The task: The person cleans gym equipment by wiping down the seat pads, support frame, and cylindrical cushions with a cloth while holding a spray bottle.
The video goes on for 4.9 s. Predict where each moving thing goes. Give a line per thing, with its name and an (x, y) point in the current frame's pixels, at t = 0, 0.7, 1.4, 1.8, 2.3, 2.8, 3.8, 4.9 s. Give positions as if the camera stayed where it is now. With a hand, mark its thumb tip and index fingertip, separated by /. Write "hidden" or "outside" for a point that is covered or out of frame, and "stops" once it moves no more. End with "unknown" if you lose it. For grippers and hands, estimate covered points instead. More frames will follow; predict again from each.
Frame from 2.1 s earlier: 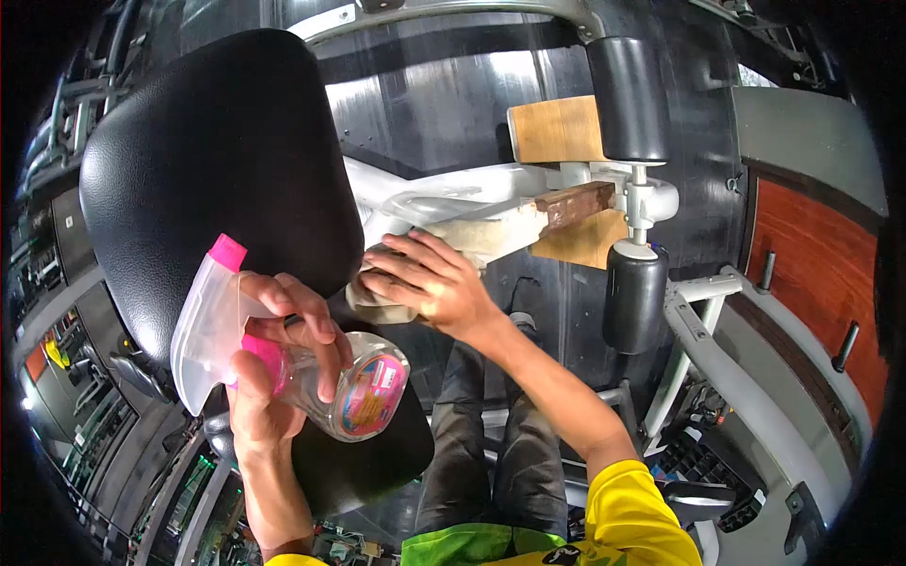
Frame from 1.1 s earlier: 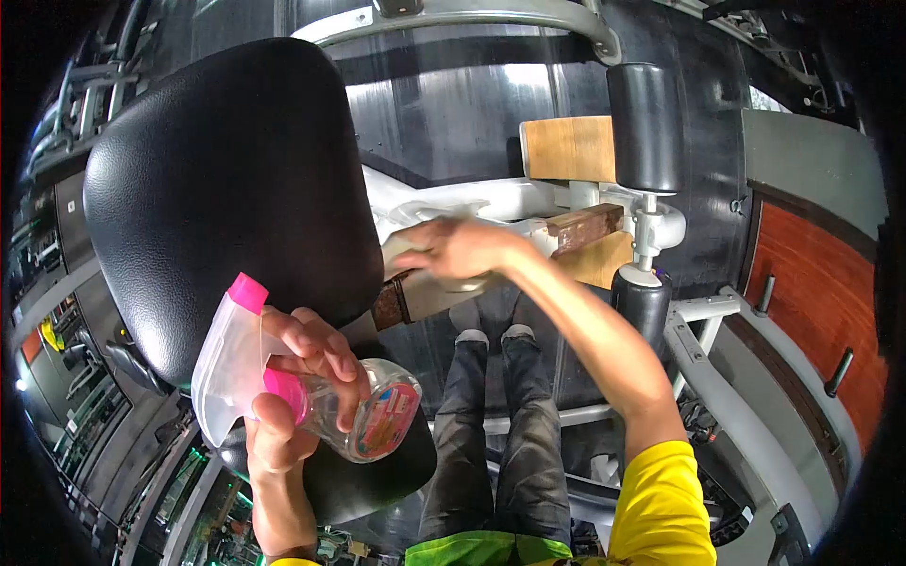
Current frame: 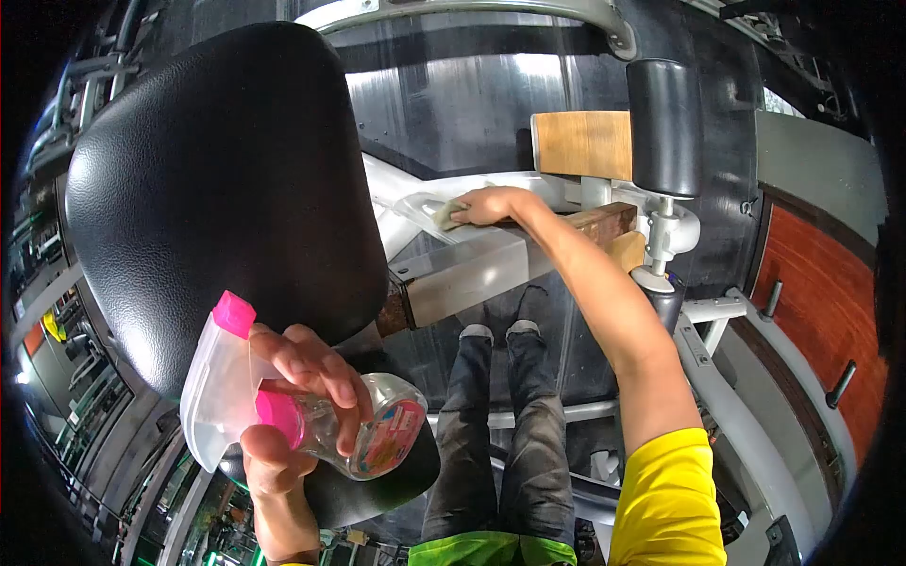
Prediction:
clear spray bottle with pink nozzle: (300, 410) (338, 462) (365, 460) (376, 468) (373, 471) (375, 463) (515, 473) (587, 403)
beige cleaning cloth: (453, 214) (486, 247) (479, 280) (552, 278) (449, 305) (422, 339) (556, 365) (589, 438)
left hand: (252, 457)/(297, 362) (271, 481)/(326, 380) (303, 437)/(341, 380) (342, 446)/(369, 396) (290, 488)/(337, 431) (306, 473)/(343, 416) (550, 474)/(556, 431) (598, 421)/(598, 398)
right hand: (457, 213)/(455, 208) (477, 273)/(469, 248) (461, 317)/(438, 302) (565, 267)/(572, 250) (448, 311)/(456, 286) (444, 337)/(435, 319) (575, 369)/(564, 356) (599, 449)/(597, 436)

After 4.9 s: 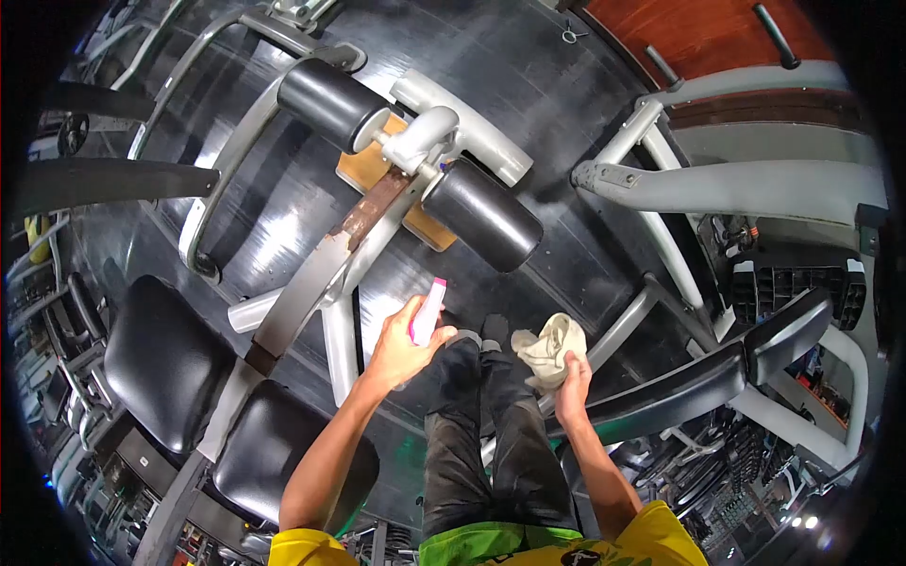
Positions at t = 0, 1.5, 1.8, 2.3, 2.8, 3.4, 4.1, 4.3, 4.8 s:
clear spray bottle with pink nozzle: (422, 325) (410, 317) (411, 318) (410, 316) stops
beige cleaning cloth: (551, 350) (568, 278) (450, 191) (561, 250) (467, 185) (555, 208) (543, 215) (505, 146) (550, 234)
left hand: (453, 332)/(439, 314) (437, 307)/(432, 296) (438, 308)/(433, 296) (436, 307)/(432, 295) stops
right hand: (570, 352)/(562, 341) (586, 266)/(581, 241) (462, 207)/(431, 184) (577, 248)/(571, 222) (505, 231)/(472, 199) (559, 200)/(565, 183) (553, 210)/(556, 185) (511, 174)/(514, 146) (568, 258)/(560, 232)

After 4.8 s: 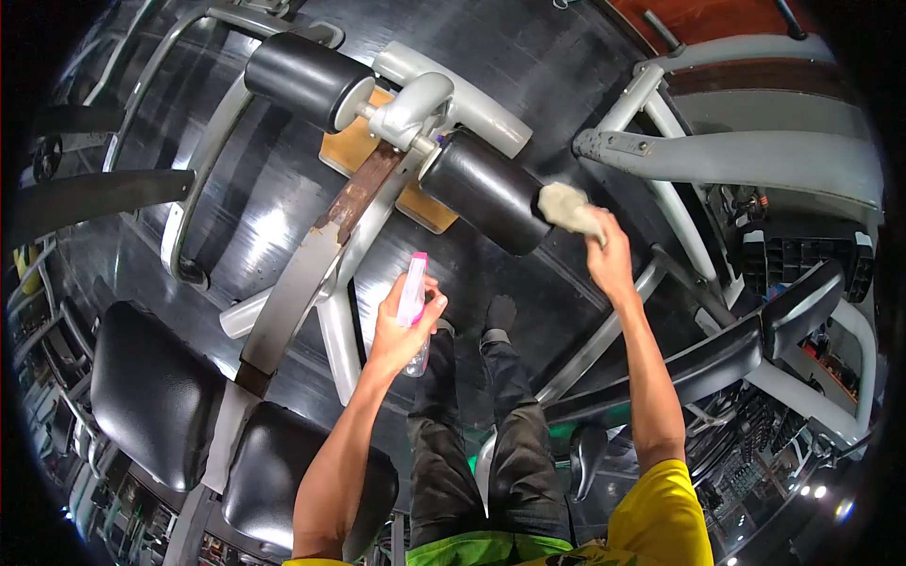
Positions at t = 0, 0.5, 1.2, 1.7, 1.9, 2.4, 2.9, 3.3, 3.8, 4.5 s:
beige cleaning cloth: (569, 209) (488, 156) (542, 197) (456, 128) (508, 174) (545, 169) (532, 201) (442, 152) (573, 250) (554, 222)
right hand: (590, 236)/(580, 207) (520, 150)/(530, 128) (563, 219)/(547, 199) (476, 153)/(462, 137) (538, 206)/(513, 190) (560, 183)/(558, 179) (531, 220)/(559, 191) (474, 180)/(440, 148) (589, 258)/(579, 219) (585, 243)/(566, 213)

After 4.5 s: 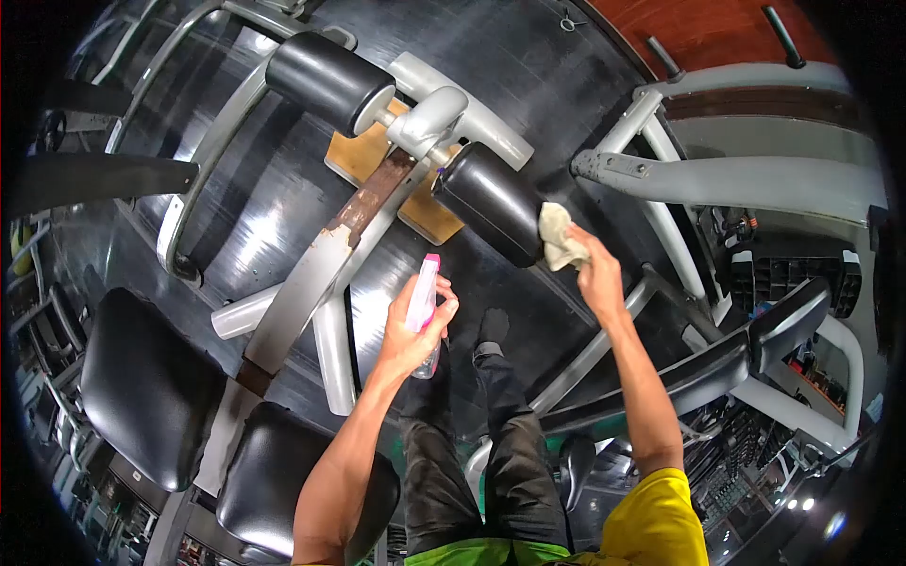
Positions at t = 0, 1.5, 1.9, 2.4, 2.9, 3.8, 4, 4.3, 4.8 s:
clear spray bottle with pink nozzle: (423, 308) (446, 315) (447, 316) (434, 317) (450, 333) (433, 325) (431, 323) (437, 325) (441, 330)
beige cleaning cloth: (559, 236) (550, 224) (547, 208) (553, 304) (607, 239) (547, 266) (463, 149) (515, 211) (528, 113)
left hand: (456, 303)/(448, 286) (477, 322)/(456, 289) (482, 317)/(471, 295) (464, 319)/(449, 316) (478, 334)/(467, 328) (458, 325)/(450, 317) (458, 324)/(450, 317) (463, 325)/(455, 318) (469, 331)/(459, 321)
right hand: (587, 257)/(571, 229) (577, 251)/(562, 218) (564, 241)/(563, 211) (572, 320)/(579, 292) (609, 259)/(626, 232) (585, 264)/(560, 228) (497, 184)/(461, 153) (549, 239)/(519, 214) (549, 147)/(541, 115)

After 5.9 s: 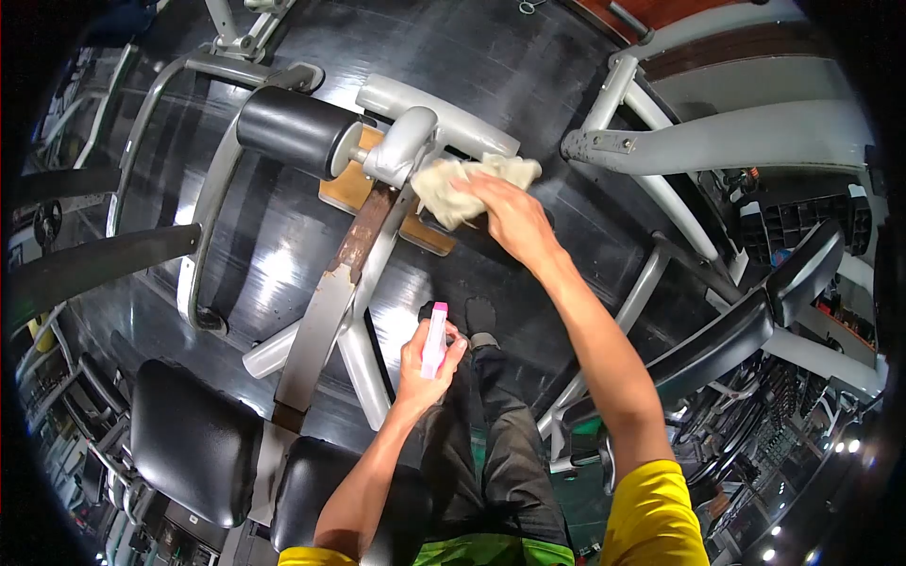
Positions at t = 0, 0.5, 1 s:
beige cleaning cloth: (464, 185) (569, 178) (503, 225)
right hand: (501, 207)/(467, 183) (585, 200)/(579, 164) (540, 249)/(503, 226)

